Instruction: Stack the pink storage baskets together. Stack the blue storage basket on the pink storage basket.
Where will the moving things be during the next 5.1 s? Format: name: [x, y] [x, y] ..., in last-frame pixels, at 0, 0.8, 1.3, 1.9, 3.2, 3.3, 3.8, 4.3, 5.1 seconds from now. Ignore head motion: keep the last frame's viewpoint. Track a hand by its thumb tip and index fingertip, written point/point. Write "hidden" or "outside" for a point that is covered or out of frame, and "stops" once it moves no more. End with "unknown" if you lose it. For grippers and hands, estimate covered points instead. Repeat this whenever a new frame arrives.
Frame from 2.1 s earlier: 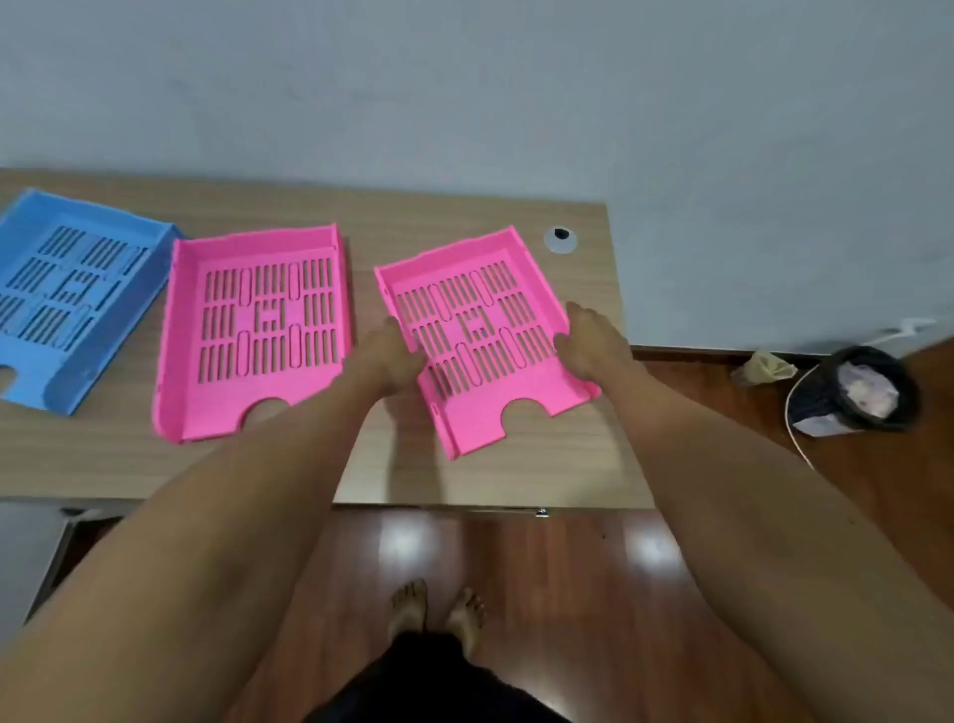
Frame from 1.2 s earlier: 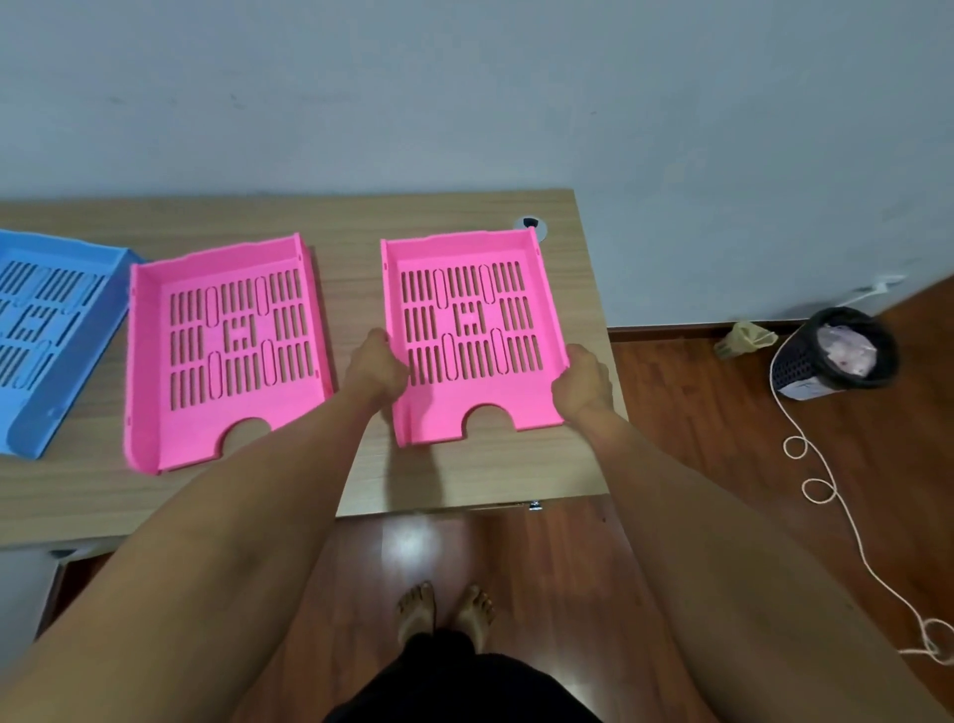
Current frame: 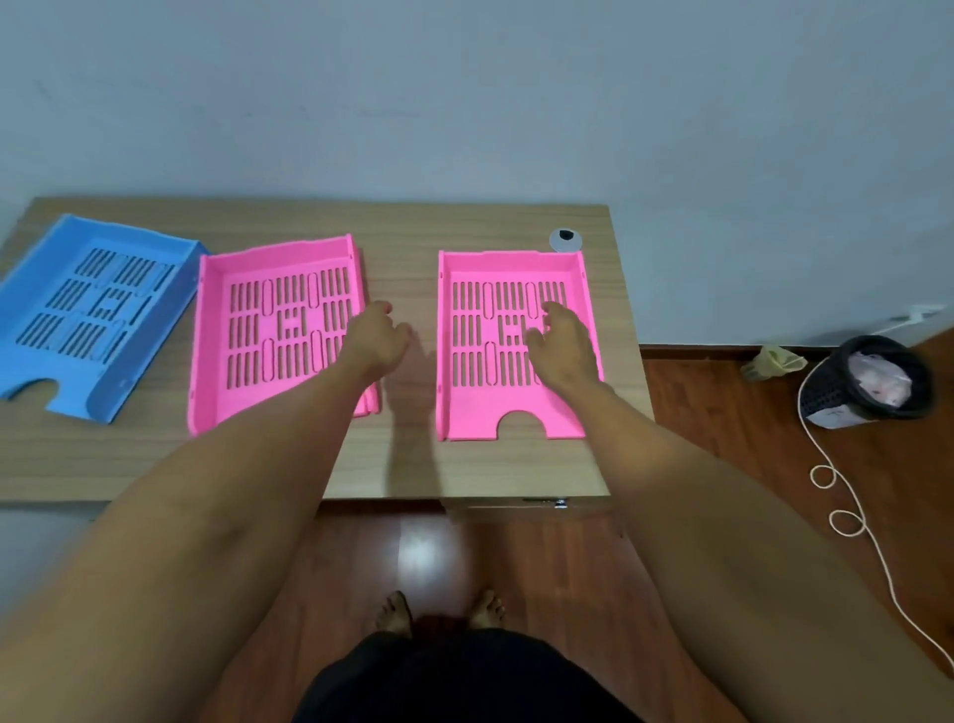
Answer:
pink plastic storage basket: [286, 329] [284, 334] [290, 320] [409, 275] [518, 319] stops
left hand: [403, 325]/[383, 308] [189, 397]/[191, 376] [184, 395]/[206, 371] [294, 354]/[317, 331] [437, 373]/[452, 370] [437, 370]/[453, 368] [438, 369]/[453, 367] [404, 360]/[383, 346] [35, 333]/[45, 319]
right hand: [534, 331]/[548, 305] [356, 374]/[356, 357] [371, 383]/[365, 354] [497, 362]/[491, 332] [611, 378]/[594, 388] [611, 377]/[591, 379] [608, 376]/[589, 377] [573, 328]/[573, 309] [175, 334]/[190, 318]

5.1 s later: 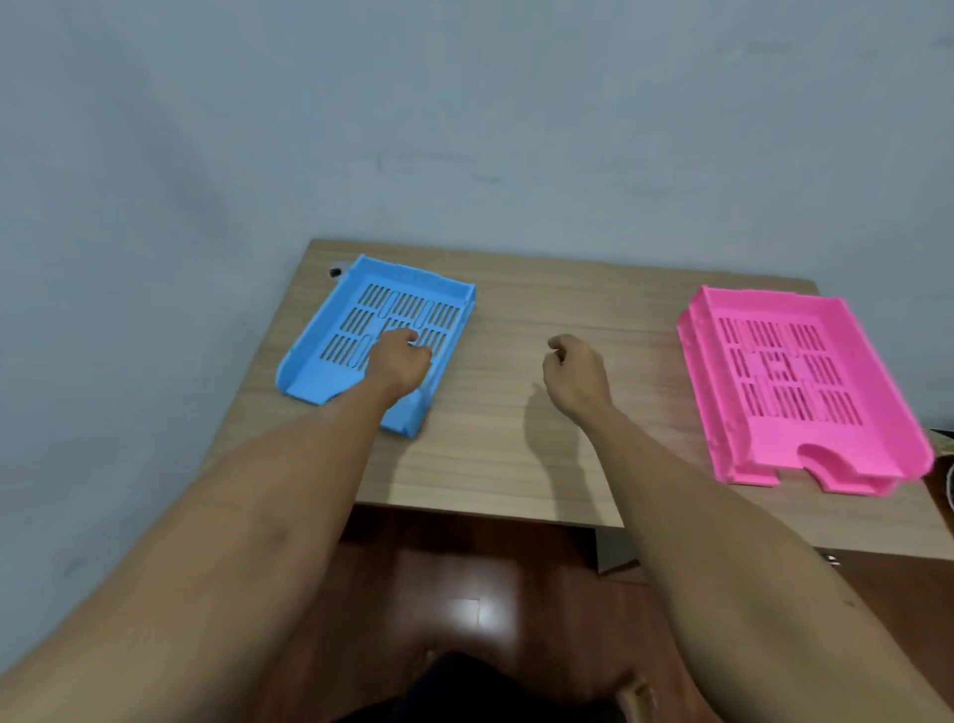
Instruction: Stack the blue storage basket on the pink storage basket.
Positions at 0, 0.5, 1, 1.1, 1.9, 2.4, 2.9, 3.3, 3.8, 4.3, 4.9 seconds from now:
blue plastic storage basket: [391, 334] [396, 335] [399, 354] [400, 356] [485, 313] [653, 294] [765, 326] [776, 342] stops
left hand: [426, 349]/[415, 338] [306, 370]/[300, 360] [310, 403]/[319, 389] [313, 409]/[326, 394] [399, 368]/[416, 349] [615, 353]/[622, 337] [753, 376]/[751, 361] [771, 388]/[761, 372] [791, 390]/[779, 380] [783, 392]/[778, 401] [787, 379]/[774, 396]
right hand: [556, 360]/[550, 348] [422, 390]/[442, 379] [456, 413]/[453, 394] [464, 414]/[460, 393] [575, 394]/[564, 371] [802, 379]/[778, 356] outside/[922, 385] outside/[935, 406] outside outside/[944, 415] outside/[905, 401]

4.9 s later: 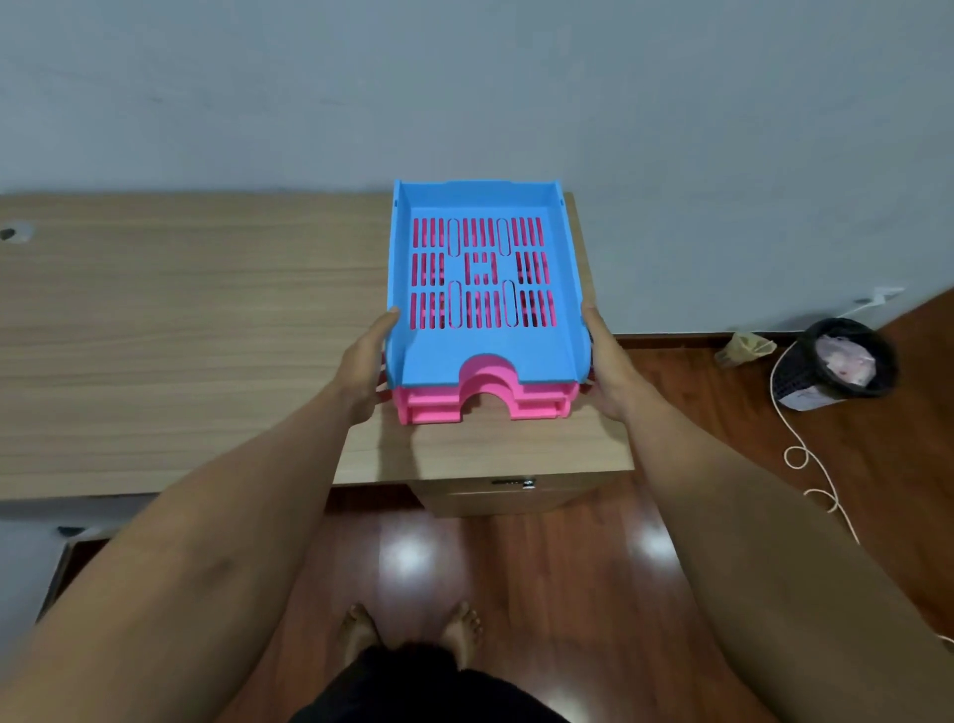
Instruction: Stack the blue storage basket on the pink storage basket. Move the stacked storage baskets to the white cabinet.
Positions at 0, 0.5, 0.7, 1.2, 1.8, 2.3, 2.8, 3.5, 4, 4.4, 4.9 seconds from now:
pink plastic storage basket: [483, 325] [474, 320] [458, 296] [330, 261] outside outside hidden hidden hidden hidden hidden
pink plastic storage basket: [483, 301] [474, 296] [457, 268] [315, 231] outside hidden hidden hidden hidden hidden hidden
blue plastic storage basket: [481, 276] [474, 268] [453, 238] [274, 199] outside hidden hidden hidden hidden hidden hidden
left hand: [400, 312]/[412, 330] [394, 307]/[414, 320] [360, 279]/[379, 294] [147, 267]/[205, 281] outside unknown
right hand: [582, 299]/[544, 320] [559, 300]/[541, 315] [543, 273]/[530, 289] [403, 224]/[410, 246] outside unknown

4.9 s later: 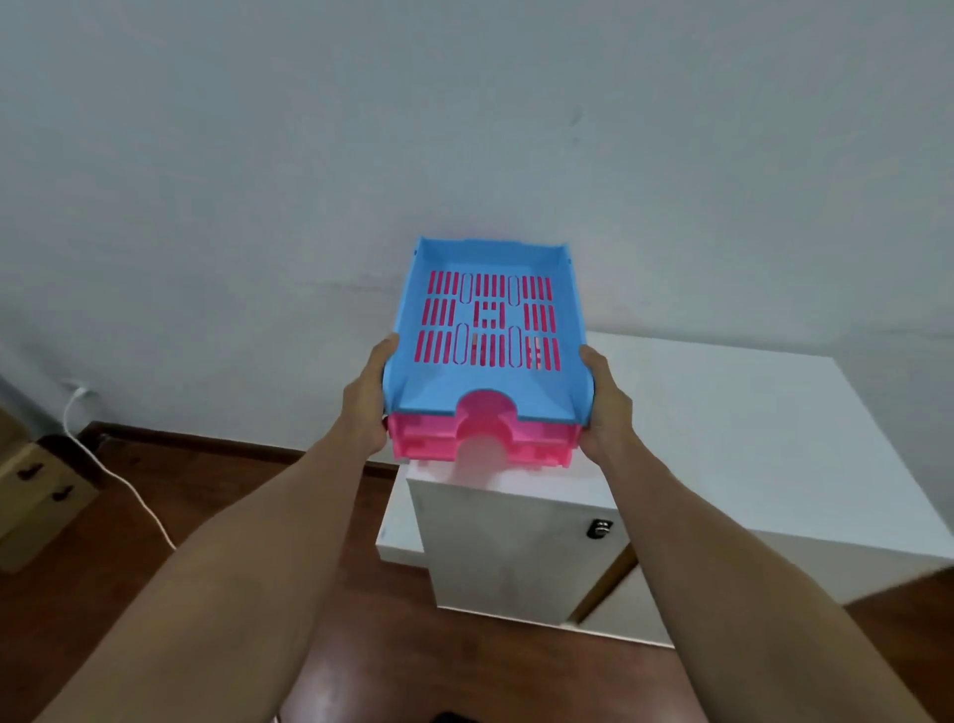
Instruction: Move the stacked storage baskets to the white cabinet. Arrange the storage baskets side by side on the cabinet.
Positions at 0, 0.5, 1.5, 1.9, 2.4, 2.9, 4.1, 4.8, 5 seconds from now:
pink plastic storage basket: [486, 374] [499, 382] [507, 366] stops
pink plastic storage basket: [487, 350] [501, 359] [509, 344] stops
blue plastic storage basket: [489, 322] [502, 331] [510, 319] [510, 317] [510, 319] [571, 301] [682, 427] [655, 388] [654, 381]
left hand: [408, 344]/[422, 359] [419, 346]/[430, 365] [432, 327]/[442, 345] [433, 323]/[438, 338] [429, 358]/[436, 340] [479, 362]/[492, 329] [615, 498]/[596, 477] [604, 438]/[580, 470] [605, 428]/[580, 464]
right hand: [570, 354]/[561, 367] [579, 364]/[571, 378] [580, 341]/[575, 358] [586, 336]/[585, 363] [596, 382]/[578, 373] [675, 398]/[651, 383] [815, 530]/[780, 507] [757, 466]/[735, 453] [754, 458]/[736, 448]

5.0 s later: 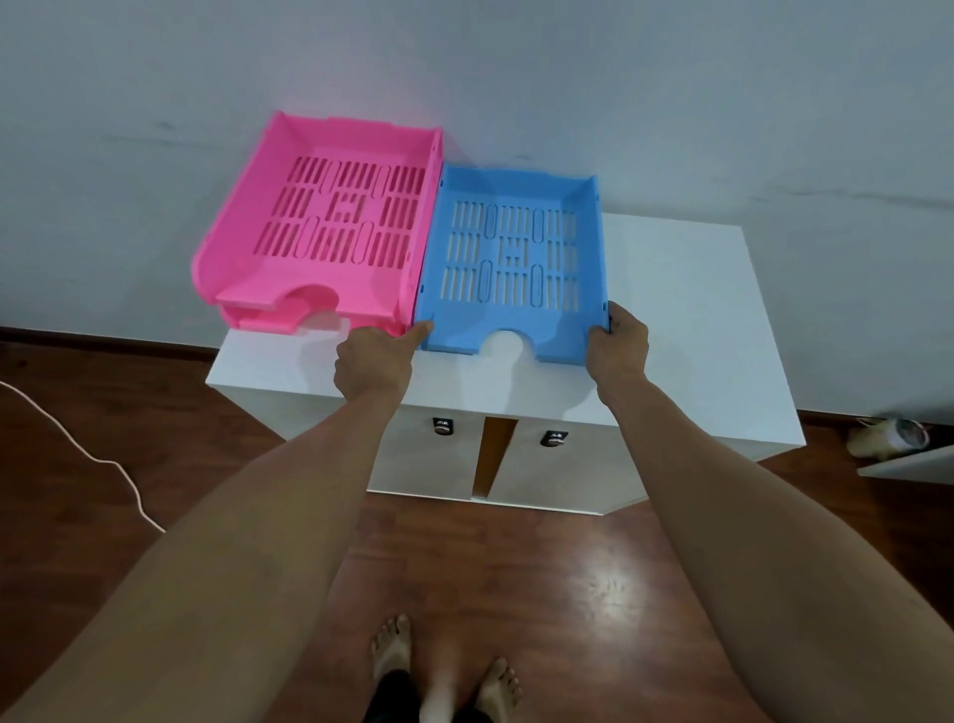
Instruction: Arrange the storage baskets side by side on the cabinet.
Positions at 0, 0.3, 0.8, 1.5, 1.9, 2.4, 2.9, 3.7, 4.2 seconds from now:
pink plastic storage basket: [338, 216] [338, 216] [338, 216] [359, 225] [336, 209] [485, 188] [699, 227] [703, 284] [699, 276]
left hand: [430, 319]/[397, 362] [429, 315]/[400, 360] [366, 311]/[353, 318] [228, 291]/[225, 274] [182, 269]/[210, 246] [346, 256]/[369, 229] [588, 304]/[608, 283] [624, 342]/[587, 298] [617, 335]/[584, 297]
right hand: [606, 348]/[589, 337] [601, 344]/[590, 336] [563, 298]/[572, 270] [424, 296]/[426, 288] [416, 293]/[391, 271] [585, 300]/[554, 270] [833, 339]/[798, 304] [816, 376]/[787, 344] [801, 363]/[770, 342]

